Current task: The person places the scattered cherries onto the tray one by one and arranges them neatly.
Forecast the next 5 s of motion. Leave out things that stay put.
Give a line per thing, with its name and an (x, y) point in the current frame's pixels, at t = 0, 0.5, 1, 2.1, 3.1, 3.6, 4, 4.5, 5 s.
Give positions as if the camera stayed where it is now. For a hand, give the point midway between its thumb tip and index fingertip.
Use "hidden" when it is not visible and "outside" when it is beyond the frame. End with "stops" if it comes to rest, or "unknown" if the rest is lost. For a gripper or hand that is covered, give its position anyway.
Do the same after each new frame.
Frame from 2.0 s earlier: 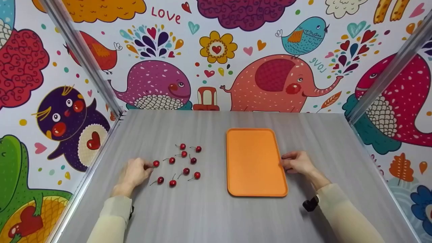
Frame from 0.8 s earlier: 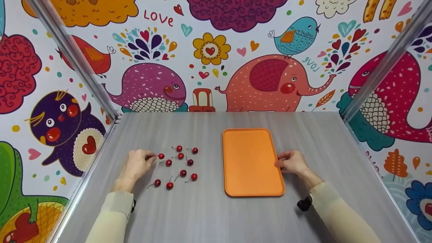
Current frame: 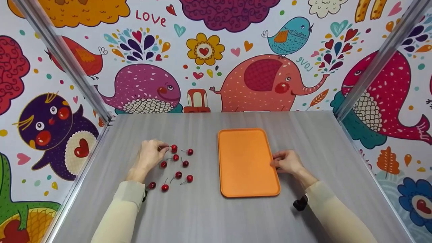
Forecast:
red cherry with stem: (174, 147) (186, 142) (199, 139) (229, 136) (252, 137) stops
left hand: (168, 150) (180, 145) (194, 142) (225, 139) (247, 139) stops

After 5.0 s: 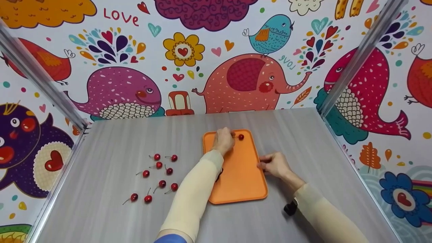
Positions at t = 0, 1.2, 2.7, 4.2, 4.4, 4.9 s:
left hand: (233, 140) (229, 141) (200, 149) (146, 166) (142, 172) (142, 177)

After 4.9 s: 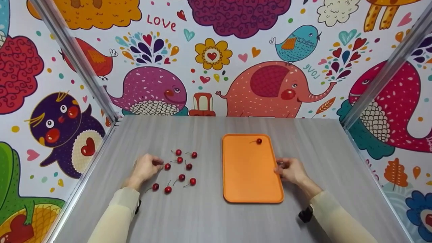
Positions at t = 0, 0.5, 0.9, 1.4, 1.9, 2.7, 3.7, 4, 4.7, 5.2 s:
red cherry with stem: (167, 167) (167, 166) (169, 164) (176, 158) (187, 153) (211, 147) (239, 146) (245, 146) (256, 149) (258, 150)
left hand: (163, 169) (163, 170) (164, 168) (171, 162) (182, 156) (206, 150) (234, 148) (240, 149) (251, 152) (254, 153)

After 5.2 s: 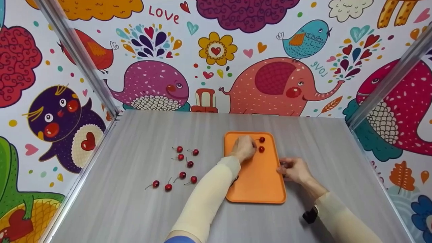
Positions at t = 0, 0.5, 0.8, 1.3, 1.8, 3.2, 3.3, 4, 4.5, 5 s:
left hand: (256, 152) (258, 152) (258, 152) (258, 153) (259, 151) (226, 148) (222, 148) (193, 152) (171, 164) (151, 185)

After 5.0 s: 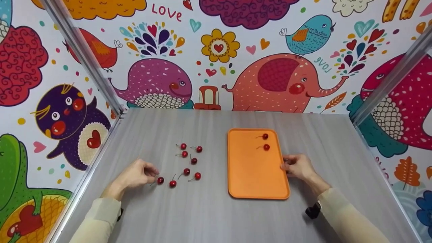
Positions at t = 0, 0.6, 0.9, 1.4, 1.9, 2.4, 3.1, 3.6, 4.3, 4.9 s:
dark red cherry with stem: (161, 180) (161, 179) (161, 179) (164, 174) (175, 168) (192, 159) (208, 153) (222, 150) (241, 149) (251, 151)
left hand: (156, 182) (158, 187) (158, 186) (160, 180) (170, 173) (187, 164) (204, 156) (218, 154) (236, 152) (245, 153)

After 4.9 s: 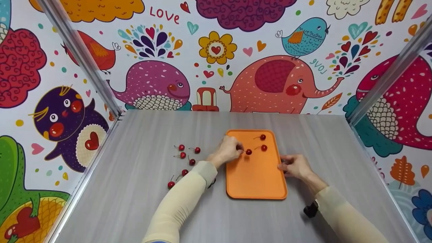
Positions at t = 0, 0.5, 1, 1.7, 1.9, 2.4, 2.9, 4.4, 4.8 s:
dark red cherry with stem: (248, 152) (261, 155) (265, 157) stops
left hand: (243, 153) (253, 157) (258, 160) (259, 160) (259, 160) (256, 161) (253, 158) (195, 152) (184, 156)

